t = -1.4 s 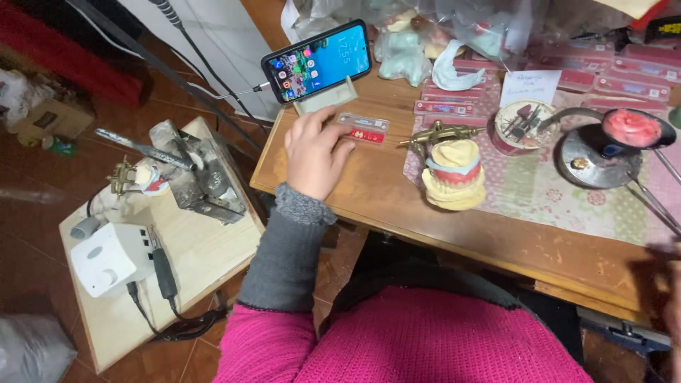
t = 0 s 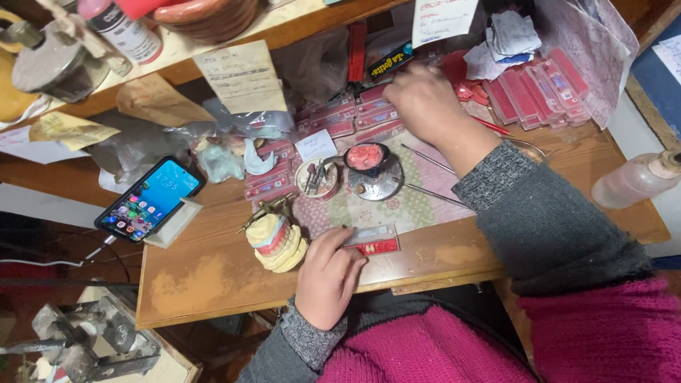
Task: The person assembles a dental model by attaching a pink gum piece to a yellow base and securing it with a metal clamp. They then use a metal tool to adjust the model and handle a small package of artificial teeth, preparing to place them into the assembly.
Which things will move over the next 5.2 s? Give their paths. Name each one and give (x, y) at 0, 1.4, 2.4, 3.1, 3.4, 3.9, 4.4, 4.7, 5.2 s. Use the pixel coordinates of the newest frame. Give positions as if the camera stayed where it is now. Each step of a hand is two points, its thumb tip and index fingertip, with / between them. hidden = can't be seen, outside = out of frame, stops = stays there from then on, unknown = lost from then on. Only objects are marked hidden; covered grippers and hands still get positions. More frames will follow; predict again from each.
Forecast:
clear teeth case with red insert: (370, 240) (344, 242) stops
pink plastic teeth case: hidden hidden hidden (374, 94) (382, 94) (444, 218) (438, 236) stops
left hand: (363, 262)/(355, 254) (366, 259)/(357, 251) (366, 262)/(355, 250) (363, 261)/(353, 247) (360, 261)/(349, 244) (371, 259)/(358, 229) (421, 250)/(417, 232) (419, 249)/(416, 232) (415, 260)/(412, 228)
right hand: (399, 101)/(395, 100) (406, 123)/(403, 117) (415, 120)/(415, 116) (389, 110)/(388, 95) (394, 102)/(400, 88) (461, 217)/(458, 196) (446, 245)/(442, 227) (446, 245)/(441, 227) (445, 241)/(436, 219)

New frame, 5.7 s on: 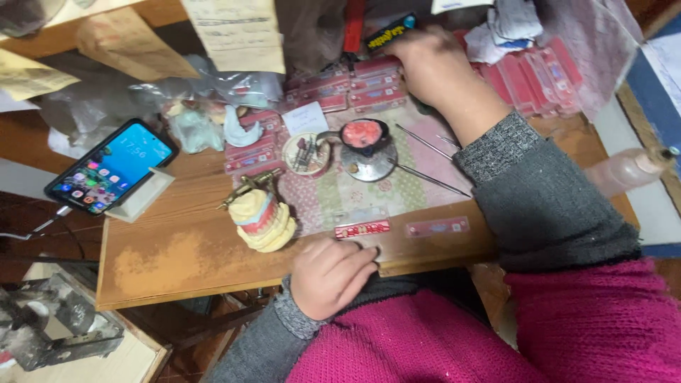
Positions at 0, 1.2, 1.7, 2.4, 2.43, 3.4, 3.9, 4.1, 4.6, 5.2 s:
pink plastic teeth case: (437, 228) (437, 228) (437, 228) (447, 241) (445, 245) (407, 248) (304, 135) (354, 88) (389, 81) hidden
pink plastic teeth case: (376, 67) (386, 61) (392, 65) (447, 115) (433, 110) (383, 100) (375, 88) (416, 77) (460, 233) (437, 239)
left hand: (372, 268)/(371, 251) (366, 277)/(371, 260) (363, 276)/(367, 260) (425, 252)/(436, 232) (424, 255)/(434, 233) (396, 265)/(379, 243) (288, 137)/(281, 119) (330, 92)/(329, 82) (324, 89)/(329, 78) (419, 248)/(422, 225)
right hand: (399, 70)/(387, 53) (407, 42)/(404, 45) (413, 36)/(412, 45) (472, 84)/(475, 88) (457, 79)/(458, 83) (431, 209)/(425, 189) (406, 87)/(396, 75) (442, 92)/(435, 76) (483, 234)/(469, 225) (447, 243)/(440, 223)

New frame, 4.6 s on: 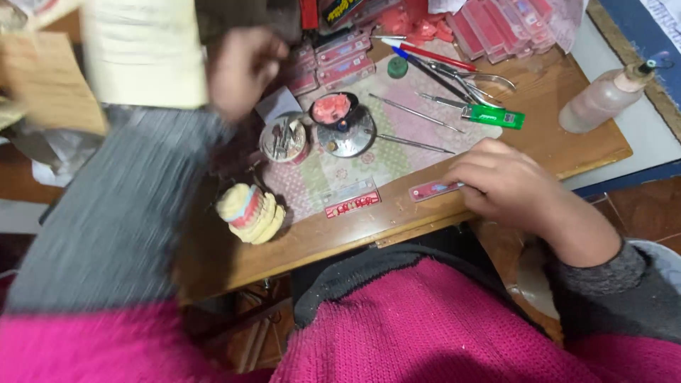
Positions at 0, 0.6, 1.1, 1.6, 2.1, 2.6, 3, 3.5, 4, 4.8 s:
clear teeth case with red insert: (351, 199) (351, 199) (351, 199) (351, 199) (327, 216) stops
pink plastic teeth case: (437, 189) (417, 200) (422, 191) (415, 189) (427, 196) (427, 196) (424, 197) (419, 197) (415, 197) (413, 199)
left hand: (277, 71)/(280, 59) (404, 214)/(402, 190) (422, 208)/(415, 175) (411, 219)/(395, 180) (336, 251)/(322, 228) (333, 248)/(323, 227) (334, 248)/(325, 227) (332, 248)/(325, 226) (408, 243)/(407, 208) (407, 236)/(408, 205)
right hand: (466, 186)/(449, 180) (432, 203)/(421, 184) (431, 172)/(436, 169) (430, 170)/(438, 166) (334, 224)/(331, 212) (340, 216)/(330, 209) (351, 222)/(335, 217) (349, 216)/(347, 203) (449, 200)/(448, 190) (440, 207)/(438, 193)

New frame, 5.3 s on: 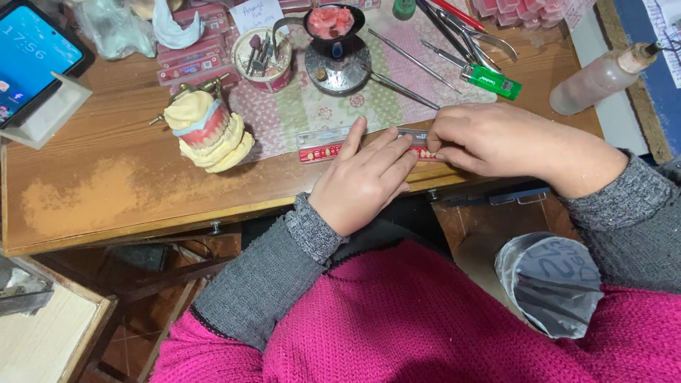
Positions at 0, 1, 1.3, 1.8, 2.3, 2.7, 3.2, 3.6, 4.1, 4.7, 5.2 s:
clear teeth case with red insert: (323, 147) (323, 147) (323, 147) (323, 147) (323, 147) (310, 157) (305, 160) (304, 160) (324, 150) stops
pink plastic teeth case: (421, 146) (424, 145) (421, 145) (426, 143) (388, 158) (408, 156) (408, 156) (408, 156) (408, 156) (410, 144) (410, 142)
left hand: (402, 186)/(412, 154) (400, 182)/(411, 155) (403, 187)/(411, 155) (401, 182)/(412, 153) (344, 204)/(340, 191) (314, 186)/(311, 171) (312, 185)/(308, 173) (313, 187)/(310, 173) (320, 187)/(316, 169) (398, 189)/(405, 163) (397, 185)/(404, 158)
right hand: (441, 156)/(439, 145) (445, 156)/(446, 145) (440, 157)/(444, 147) (453, 169)/(441, 156) (395, 141)/(392, 130) (324, 162)/(328, 153) (333, 166)/(320, 158) (339, 169)/(328, 163) (387, 138)/(382, 126) (423, 155)/(411, 145) (437, 158)/(426, 153)

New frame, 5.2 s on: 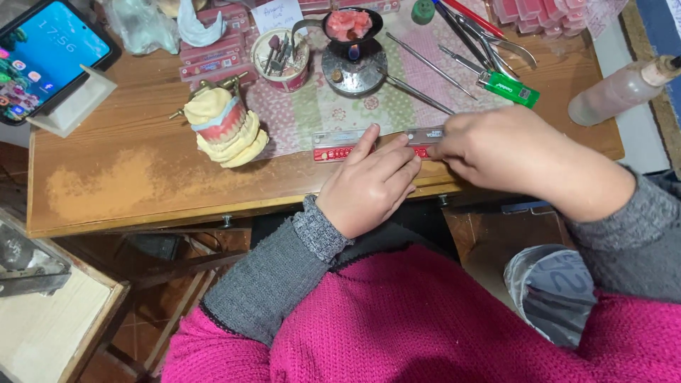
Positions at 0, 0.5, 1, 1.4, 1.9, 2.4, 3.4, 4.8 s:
clear teeth case with red insert: (335, 147) (335, 147) (315, 163) (321, 165) (312, 167) (315, 170) (324, 154) (324, 154)
pink plastic teeth case: (425, 145) (432, 146) (426, 154) (426, 154) (426, 154) (419, 154) (408, 155) (434, 145)
left hand: (410, 188)/(418, 161) (399, 205)/(405, 176) (317, 183)/(309, 167) (312, 181)/(307, 159) (312, 178)/(303, 160) (310, 179)/(304, 172) (393, 180)/(404, 159) (408, 162)/(410, 152)
right hand: (451, 162)/(440, 156) (453, 139)/(439, 127) (325, 164)/(326, 152) (327, 156)/(332, 149) (329, 172)/(319, 165) (331, 172)/(326, 162) (419, 156)/(423, 147) (443, 161)/(442, 153)

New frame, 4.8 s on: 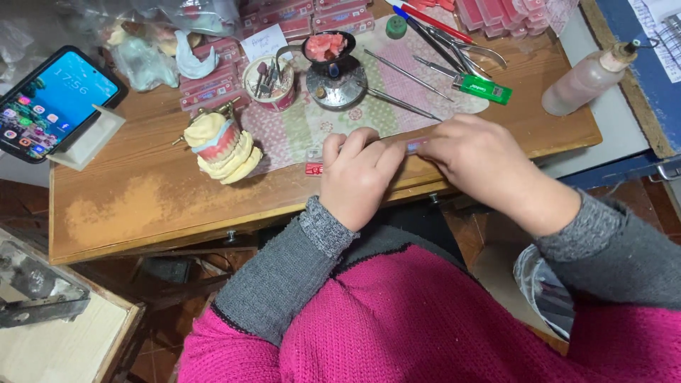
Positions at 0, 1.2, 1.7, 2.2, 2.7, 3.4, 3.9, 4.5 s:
clear teeth case with red insert: (315, 163) (339, 169) (472, 245) hidden hidden hidden hidden hidden
pink plastic teeth case: (416, 147) (335, 13) hidden hidden hidden hidden hidden hidden
yellow dental model on brass articulator: (221, 144) (221, 144) (221, 144) (221, 144) (221, 144) (230, 209) (226, 212) (83, 212)
left hand: (394, 165)/(396, 155) (325, 185)/(318, 158) (363, 248)/(385, 235) (306, 214)/(303, 194) (282, 194)/(216, 123) (284, 231)/(211, 179) (278, 236)/(201, 185) (85, 263)/(69, 203)
right hand: (429, 162)/(428, 154) (382, 56)/(377, 40) (481, 262)/(485, 248) (483, 274)/(497, 291) (341, 183)/(347, 148) (284, 221)/(303, 205) (294, 217)/(303, 208) (432, 121)/(436, 124)

